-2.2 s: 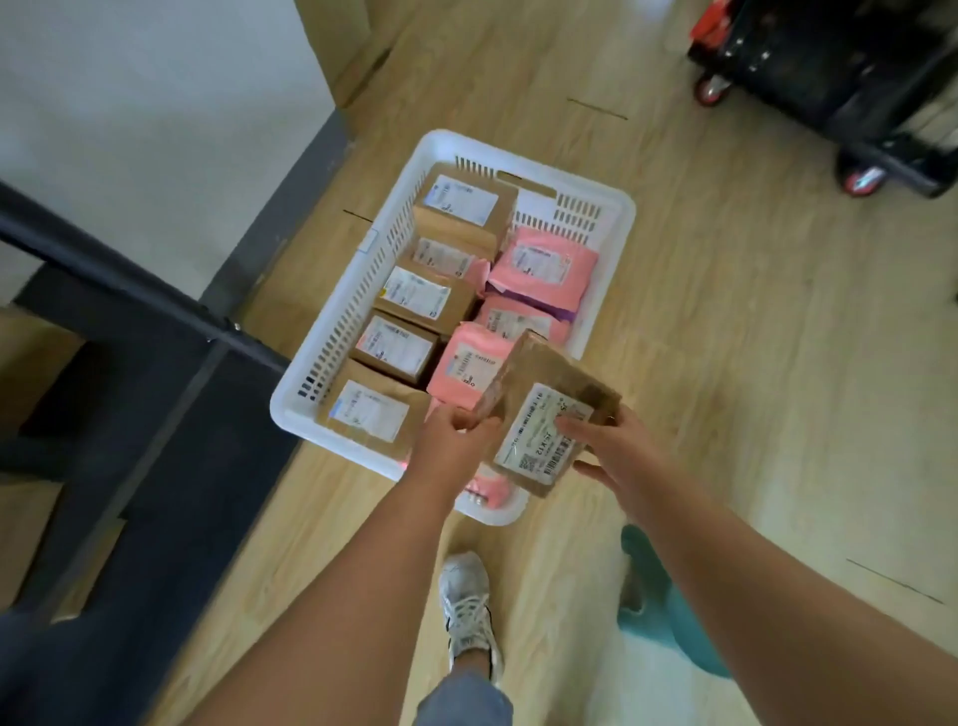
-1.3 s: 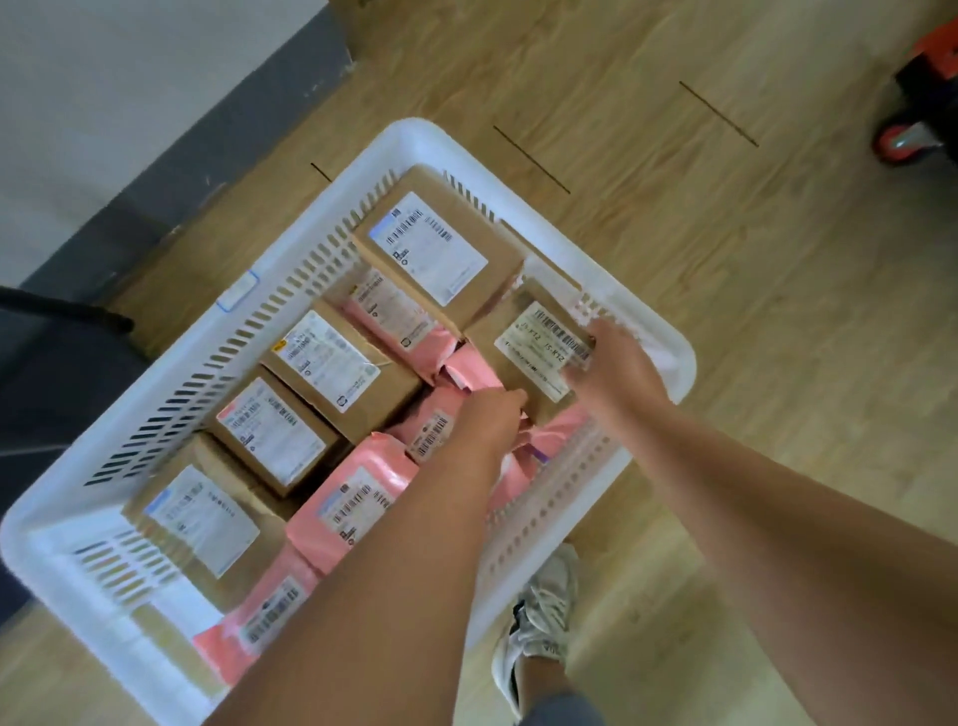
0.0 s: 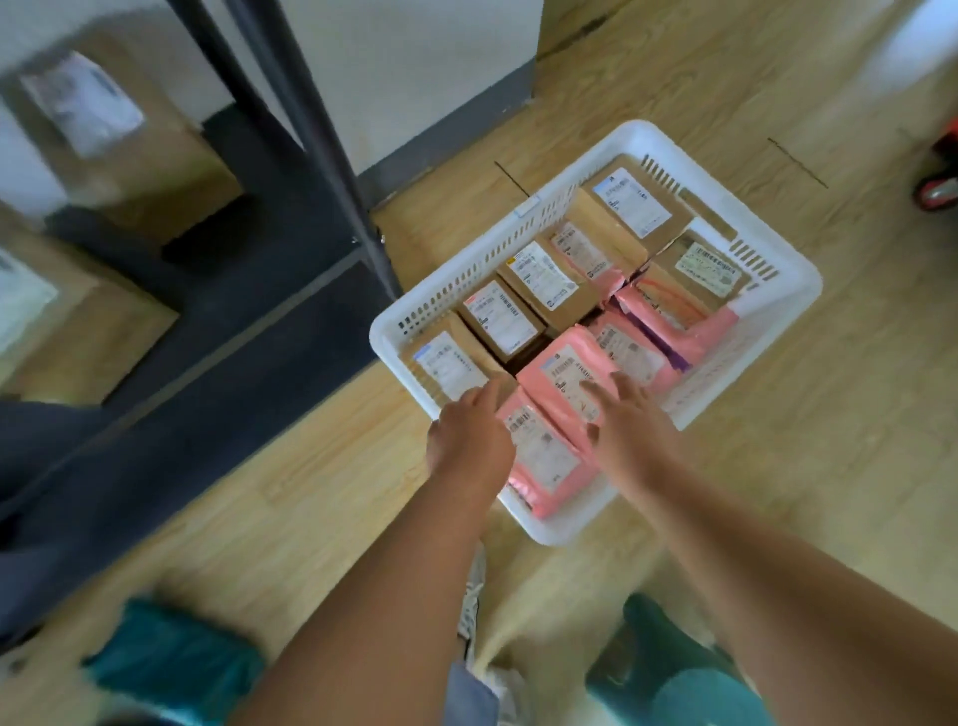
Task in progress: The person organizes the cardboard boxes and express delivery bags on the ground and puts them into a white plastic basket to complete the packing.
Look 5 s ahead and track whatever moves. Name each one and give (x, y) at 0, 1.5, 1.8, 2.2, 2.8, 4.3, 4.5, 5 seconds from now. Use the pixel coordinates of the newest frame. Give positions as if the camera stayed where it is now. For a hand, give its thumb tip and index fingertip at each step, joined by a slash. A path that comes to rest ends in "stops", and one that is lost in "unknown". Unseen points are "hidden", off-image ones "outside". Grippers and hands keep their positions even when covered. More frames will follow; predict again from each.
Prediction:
teal delivery bag with yellow-marked label: (177, 659) (132, 719) outside outside outside (604, 301) (613, 293) (611, 306)
left hand: (488, 417)/(491, 377) outside outside outside outside (590, 324)/(611, 279) (595, 320)/(612, 282) (606, 319)/(634, 294)
right hand: (586, 420)/(582, 371) outside/(187, 706) (199, 714)/(197, 712) outside/(226, 721) (403, 685)/(413, 656) (660, 295)/(653, 291) (668, 293)/(664, 292) (692, 327)/(684, 315)

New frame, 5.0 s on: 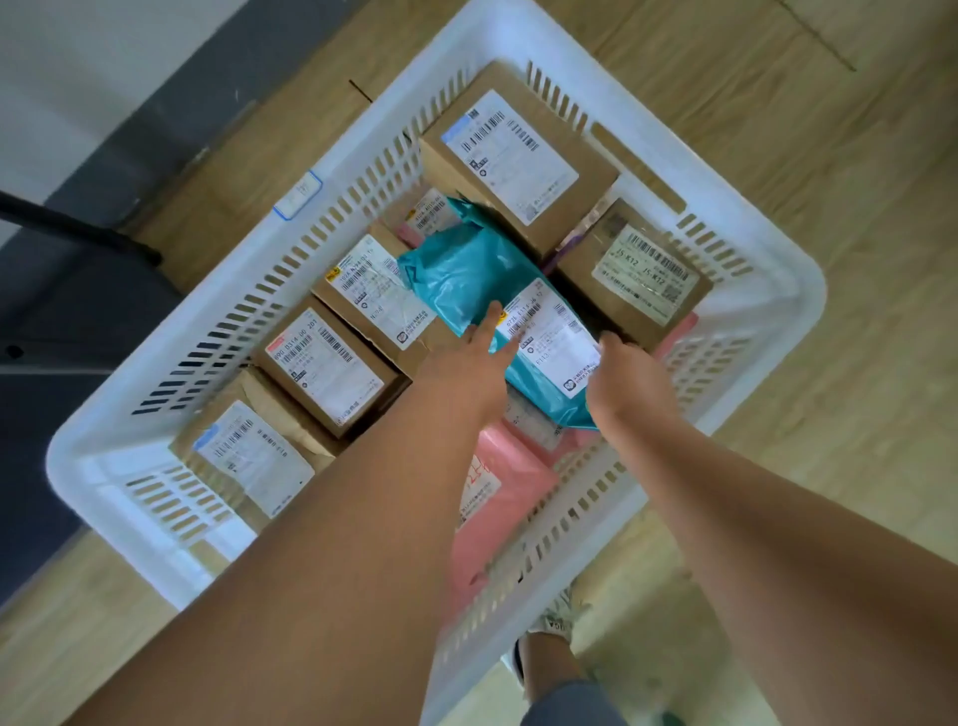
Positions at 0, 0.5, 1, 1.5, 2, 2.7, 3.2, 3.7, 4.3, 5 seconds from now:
teal delivery bag with yellow-marked label: (513, 314) (522, 307) (533, 297) stops
teal delivery bag with white label: outside outside outside outside outside outside outside outside outside (446, 414)
left hand: (469, 377)/(521, 320) (373, 470)/(448, 376) outside outside outside outside outside outside outside (376, 491)/(397, 420)
right hand: (614, 372)/(607, 344) (586, 442)/(596, 370) outside/(269, 657) outside outside outside outside outside outside (480, 418)/(468, 427)

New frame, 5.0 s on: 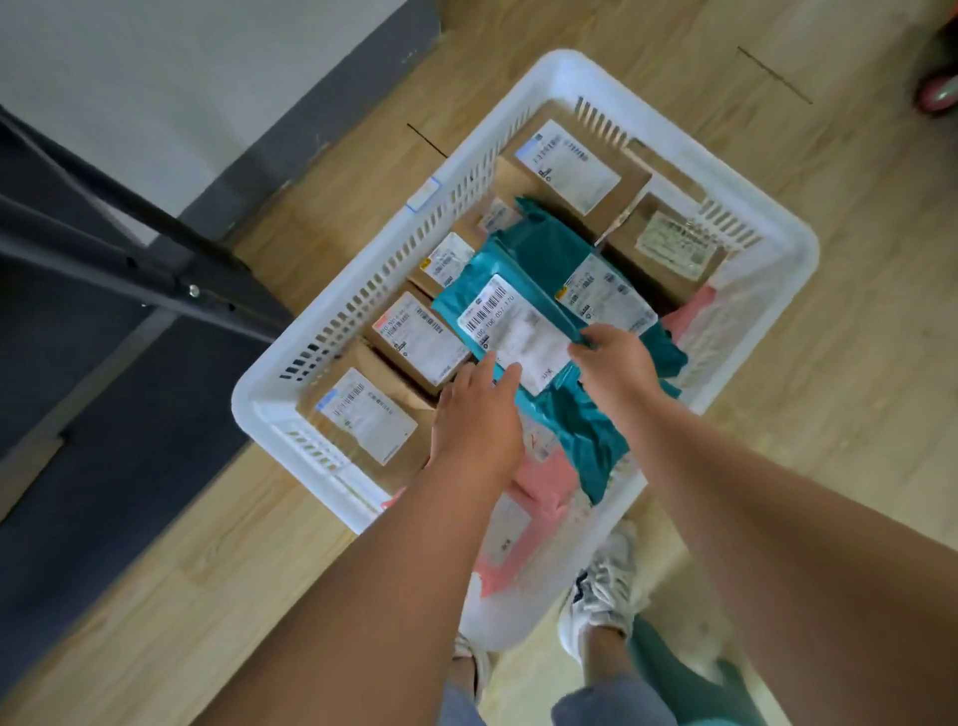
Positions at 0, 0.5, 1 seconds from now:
left hand: (503, 403)/(512, 352) (558, 372)/(526, 332) (517, 397)/(505, 345)
right hand: (578, 345)/(568, 353) (574, 356)/(589, 291) (562, 352)/(575, 282)

